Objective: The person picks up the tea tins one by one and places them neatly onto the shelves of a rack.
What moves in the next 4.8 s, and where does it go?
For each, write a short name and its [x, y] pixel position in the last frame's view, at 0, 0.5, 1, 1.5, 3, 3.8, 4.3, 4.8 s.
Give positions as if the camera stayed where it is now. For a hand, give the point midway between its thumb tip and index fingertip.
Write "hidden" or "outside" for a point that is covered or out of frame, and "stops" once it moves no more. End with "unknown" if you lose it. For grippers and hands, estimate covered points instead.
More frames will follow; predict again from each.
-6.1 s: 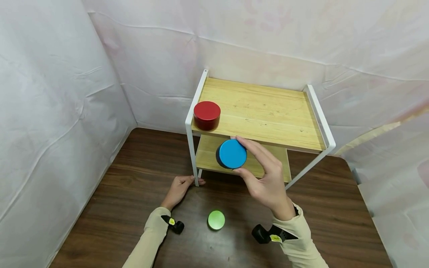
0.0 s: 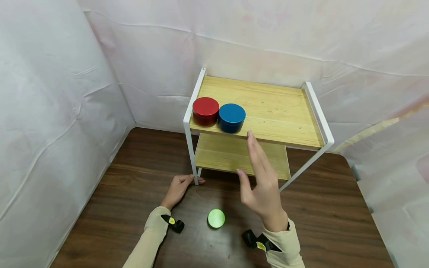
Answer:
right hand: [243, 153] [226, 182] [220, 205] [217, 215] [216, 219] stops

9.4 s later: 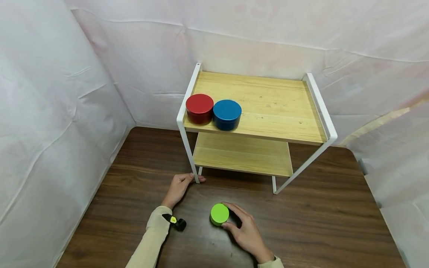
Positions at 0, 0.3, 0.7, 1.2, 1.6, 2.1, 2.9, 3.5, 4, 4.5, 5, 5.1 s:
green round tea tin: [219, 214] [220, 212] [219, 210] [219, 208] [220, 205] [221, 199] [222, 195] [222, 190] [225, 185] [229, 180] [236, 170] [237, 167]
right hand: [220, 216] [220, 213] [220, 212] [220, 209] [221, 205] [221, 199] [223, 195] [224, 190] [227, 185] [231, 180] [238, 170] [239, 167]

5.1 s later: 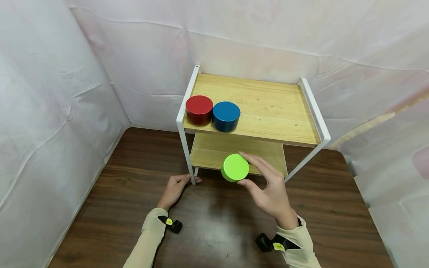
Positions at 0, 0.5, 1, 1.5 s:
green round tea tin: [235, 167] [244, 156] [247, 151] [252, 144]
right hand: [238, 167] [248, 156] [253, 150] [257, 142]

